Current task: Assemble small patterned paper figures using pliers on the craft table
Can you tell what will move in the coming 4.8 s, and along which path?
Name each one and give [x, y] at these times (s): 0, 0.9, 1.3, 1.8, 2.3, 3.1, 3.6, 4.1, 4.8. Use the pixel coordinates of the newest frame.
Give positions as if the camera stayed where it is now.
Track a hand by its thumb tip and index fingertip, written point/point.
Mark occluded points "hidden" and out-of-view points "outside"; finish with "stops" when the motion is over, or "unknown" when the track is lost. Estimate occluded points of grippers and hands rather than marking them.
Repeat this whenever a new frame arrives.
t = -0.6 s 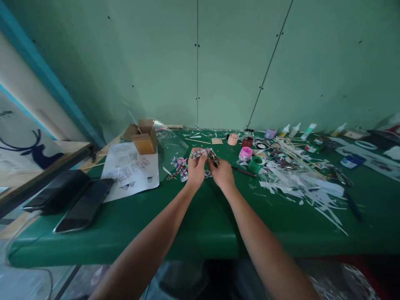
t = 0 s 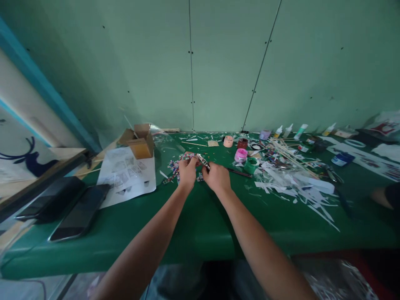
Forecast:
small metal pliers: [204, 162] [236, 150] [233, 151] [236, 151] [242, 150] [234, 155] [227, 156] [224, 154] [209, 164]
patterned paper strip: [189, 156] [218, 155] [215, 159] [216, 158] [222, 157] [216, 165] [216, 165] [216, 165] hidden
patterned paper strip: hidden hidden [206, 171] [202, 166] [207, 170] [193, 155] [189, 157] [203, 166] [198, 161]
left hand: [198, 156]/[198, 159] [200, 169]/[199, 167] [208, 177]/[207, 169] [202, 167]/[205, 165] [207, 170]/[211, 166] [192, 147]/[192, 151] [195, 156]/[195, 160] [208, 164]/[208, 165] [200, 159]/[198, 163]
right hand: [206, 167]/[207, 170] [226, 156]/[226, 159] [223, 157]/[225, 159] [226, 156]/[228, 157] [232, 156]/[233, 155] [227, 160]/[225, 160] [227, 161]/[226, 163] [221, 159]/[221, 160] [208, 167]/[210, 171]

